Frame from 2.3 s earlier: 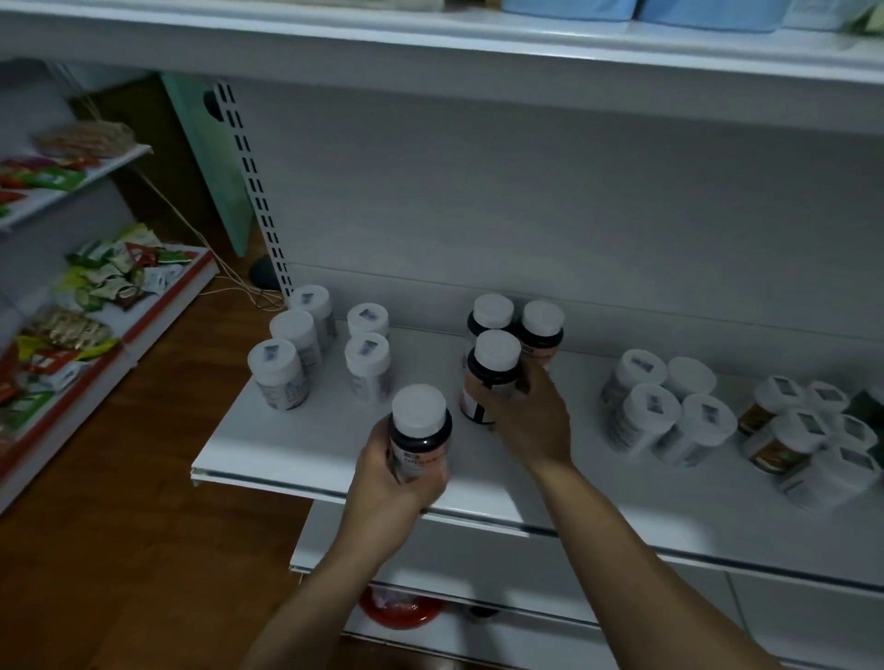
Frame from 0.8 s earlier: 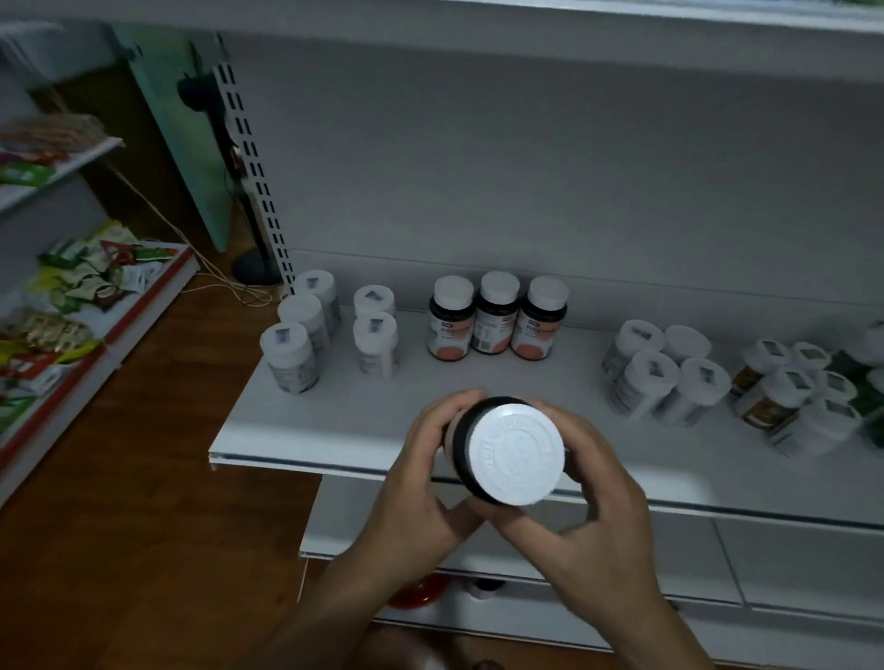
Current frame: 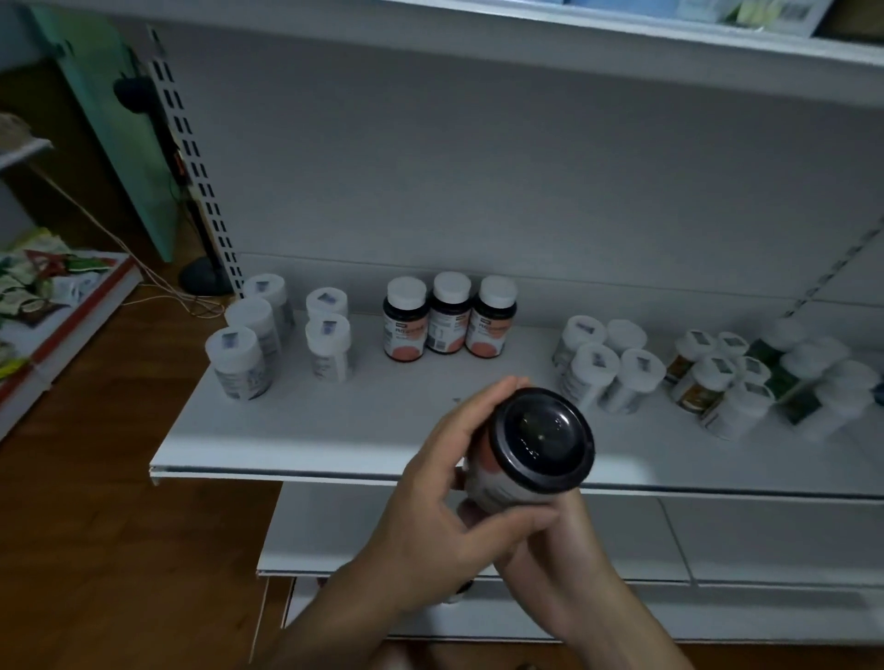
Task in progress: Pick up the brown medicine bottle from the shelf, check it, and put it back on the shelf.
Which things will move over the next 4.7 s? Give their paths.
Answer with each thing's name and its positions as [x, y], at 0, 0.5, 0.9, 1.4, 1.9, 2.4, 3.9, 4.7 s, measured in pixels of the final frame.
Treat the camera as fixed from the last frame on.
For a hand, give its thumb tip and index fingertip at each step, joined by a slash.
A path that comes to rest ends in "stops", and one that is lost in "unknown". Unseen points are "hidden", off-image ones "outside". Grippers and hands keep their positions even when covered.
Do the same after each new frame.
brown medicine bottle with white cap: [529, 450] [528, 456] [520, 447] [511, 442] [508, 437] [508, 444] [495, 416] [454, 420]
left hand: [547, 504]/[514, 376] [495, 500]/[477, 396] [483, 487]/[467, 406] [468, 488]/[449, 400] [465, 459]/[453, 404] [462, 471]/[446, 398] [471, 475]/[445, 401] [486, 465]/[448, 395]
right hand: [512, 436]/[466, 422] [571, 431]/[559, 400] [545, 455]/[542, 405] [531, 444]/[538, 387] [524, 465]/[536, 381] [525, 463]/[534, 396] [506, 430]/[514, 382] [438, 447]/[456, 381]

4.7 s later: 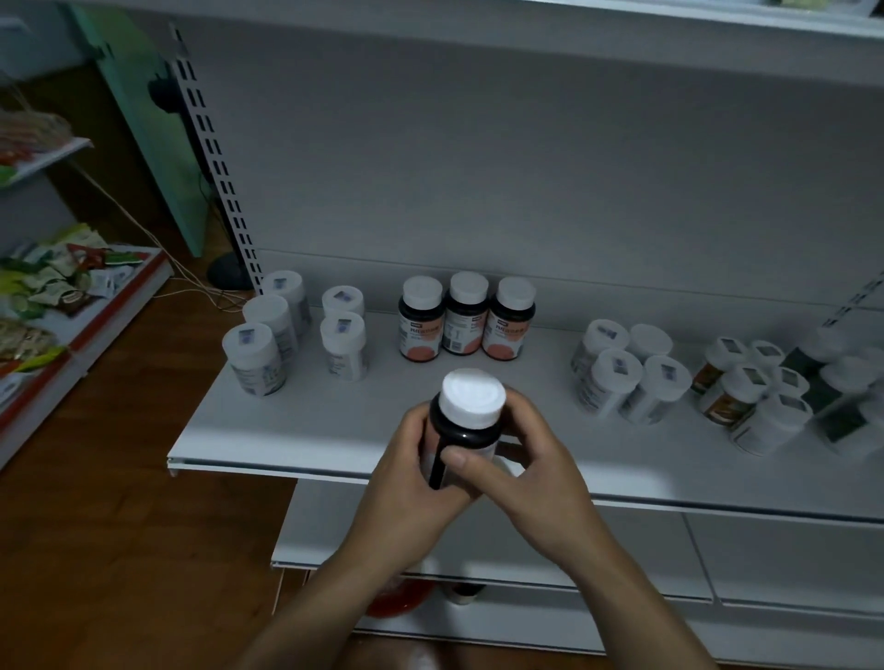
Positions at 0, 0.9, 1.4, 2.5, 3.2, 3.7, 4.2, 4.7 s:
brown medicine bottle with white cap: [464, 427] [411, 399] [423, 340] stops
brown medicine bottle with white cap: [466, 314] [462, 313] [493, 390] [589, 499] [580, 501] [600, 515] [604, 490] [559, 447]
left hand: [496, 474]/[460, 399] [430, 425]/[400, 366] [439, 372]/[413, 315] [574, 537]/[554, 442] [615, 545]/[545, 410] [634, 569]/[592, 426] [560, 555]/[523, 440] [542, 502]/[478, 397]
right hand: [447, 453]/[468, 385] [454, 301]/[470, 273] [494, 385]/[505, 339] [557, 558]/[586, 423] [621, 451]/[556, 449] [595, 476]/[559, 487] [671, 488]/[632, 431] [610, 460]/[589, 405]

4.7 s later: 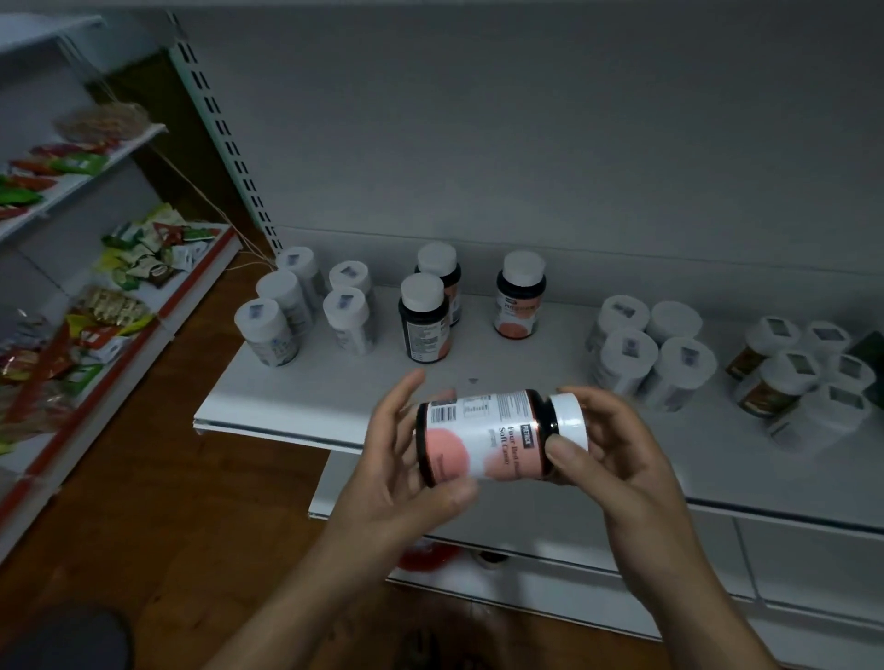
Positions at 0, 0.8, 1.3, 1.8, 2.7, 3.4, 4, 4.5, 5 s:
brown medicine bottle with white cap: [500, 438] [410, 424] [443, 385] [464, 383] [458, 388] [433, 385] [446, 381] [510, 292] [509, 298]
brown medicine bottle with white cap: [519, 294] [519, 294] [519, 294] [519, 294] [519, 294] [519, 294] [542, 305] [573, 406] [465, 399]
left hand: [484, 491]/[437, 380] [381, 452]/[390, 388] [408, 397]/[432, 381] [438, 412]/[450, 373] [433, 422]/[441, 384] [460, 422]/[434, 359] [464, 412]/[442, 352] [528, 327]/[500, 289] [478, 448]/[459, 364]
right hand: [555, 455]/[555, 393] [422, 422]/[457, 359] [448, 409]/[488, 325] [462, 385]/[501, 317] [463, 400]/[504, 335] [482, 319]/[507, 291] [511, 311]/[550, 275] [535, 415]/[588, 367] [418, 431]/[459, 352]

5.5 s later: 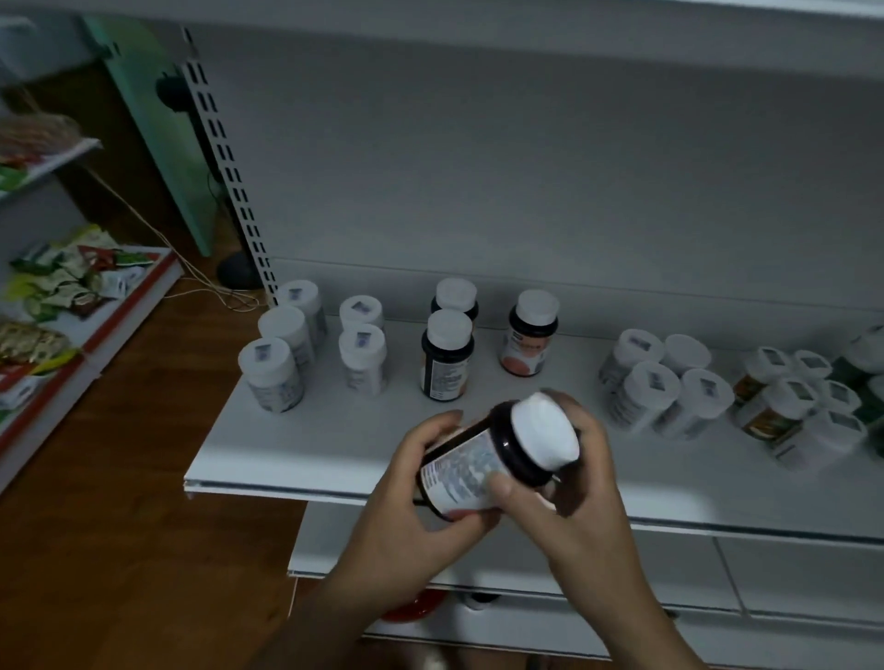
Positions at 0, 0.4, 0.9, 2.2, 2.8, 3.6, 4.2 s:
brown medicine bottle with white cap: [497, 455] [485, 480] [588, 505] [629, 478] [615, 468] [617, 458] [620, 441]
left hand: [499, 517]/[468, 418] [529, 544]/[491, 410] [614, 556]/[575, 417] [571, 500]/[536, 418] [561, 476]/[533, 421] [564, 478]/[533, 410] [544, 433]/[552, 427]
right hand: [484, 487]/[529, 395] [527, 452]/[469, 446] [591, 455]/[536, 458] [632, 496]/[622, 430] [620, 494]/[614, 421] [624, 479]/[625, 399] [620, 478]/[626, 388]

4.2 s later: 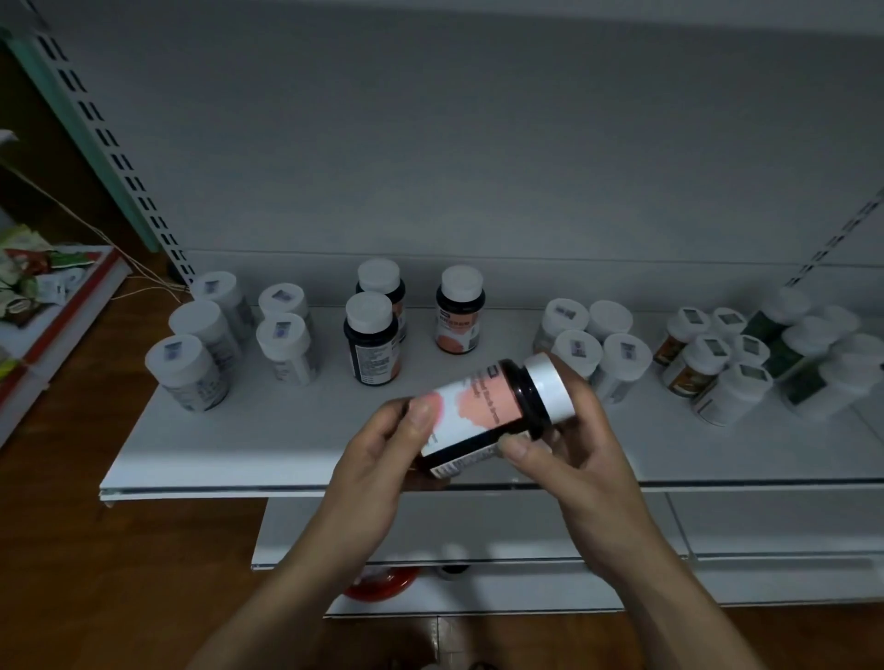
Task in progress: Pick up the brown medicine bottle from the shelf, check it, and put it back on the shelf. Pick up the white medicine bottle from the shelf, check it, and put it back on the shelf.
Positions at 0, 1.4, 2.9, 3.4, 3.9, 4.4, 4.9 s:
brown medicine bottle with white cap: [492, 414] [442, 341] [453, 345] stops
white medicine bottle: [575, 355] [552, 386] [738, 492] [769, 507] [714, 481] [728, 473] [718, 474]
left hand: [433, 412]/[454, 404] [463, 367]/[439, 317] [757, 546]/[699, 452] [818, 569]/[761, 430] [687, 512]/[684, 440] [693, 504]/[660, 415] [683, 497]/[662, 431]
right hand: [506, 449]/[525, 359] [536, 387]/[556, 351] [769, 473]/[725, 429] [791, 475]/[698, 462] [737, 439]/[718, 427] [745, 475]/[705, 434] [718, 490]/[685, 429]

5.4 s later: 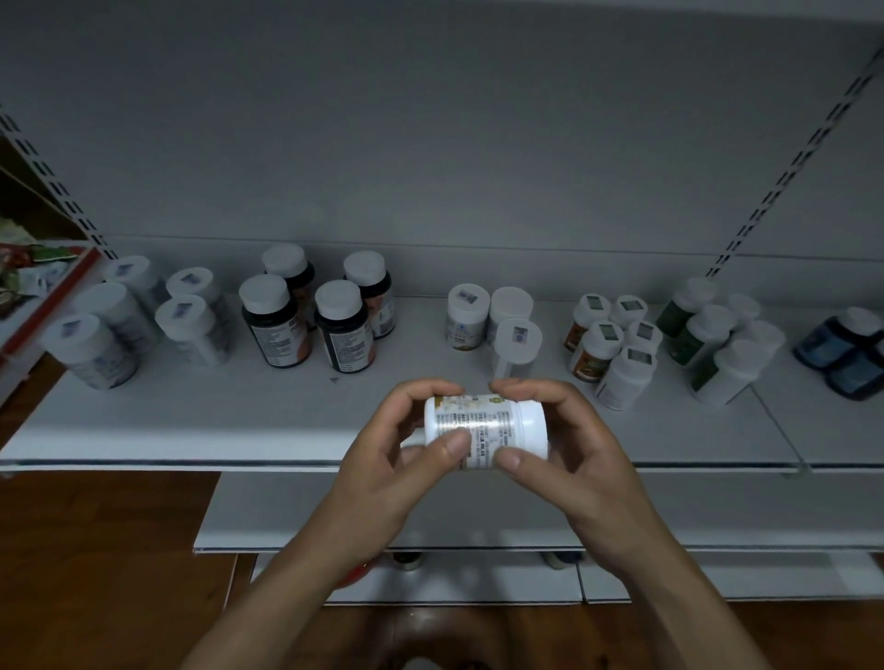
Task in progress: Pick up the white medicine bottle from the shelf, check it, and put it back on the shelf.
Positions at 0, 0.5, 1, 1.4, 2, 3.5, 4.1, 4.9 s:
white medicine bottle: [485, 431] [492, 429] [491, 429] [482, 411] [412, 405] [448, 332] stops
white medicine bottle: [467, 315] [467, 315] [467, 315] [467, 315] [463, 315] [468, 451] [454, 454] [495, 471]
left hand: [467, 445]/[463, 395] [475, 452]/[467, 393] [462, 398]/[469, 409] [497, 453]/[476, 383] [439, 432]/[410, 384] [490, 495]/[469, 402] [469, 498]/[427, 396] [484, 515]/[453, 420]
right hand: [498, 454]/[500, 399] [507, 441]/[501, 392] [501, 448]/[504, 383] [468, 416]/[494, 360] [451, 323]/[468, 282] [444, 497]/[472, 373] [488, 450]/[453, 425] [529, 444]/[512, 417]

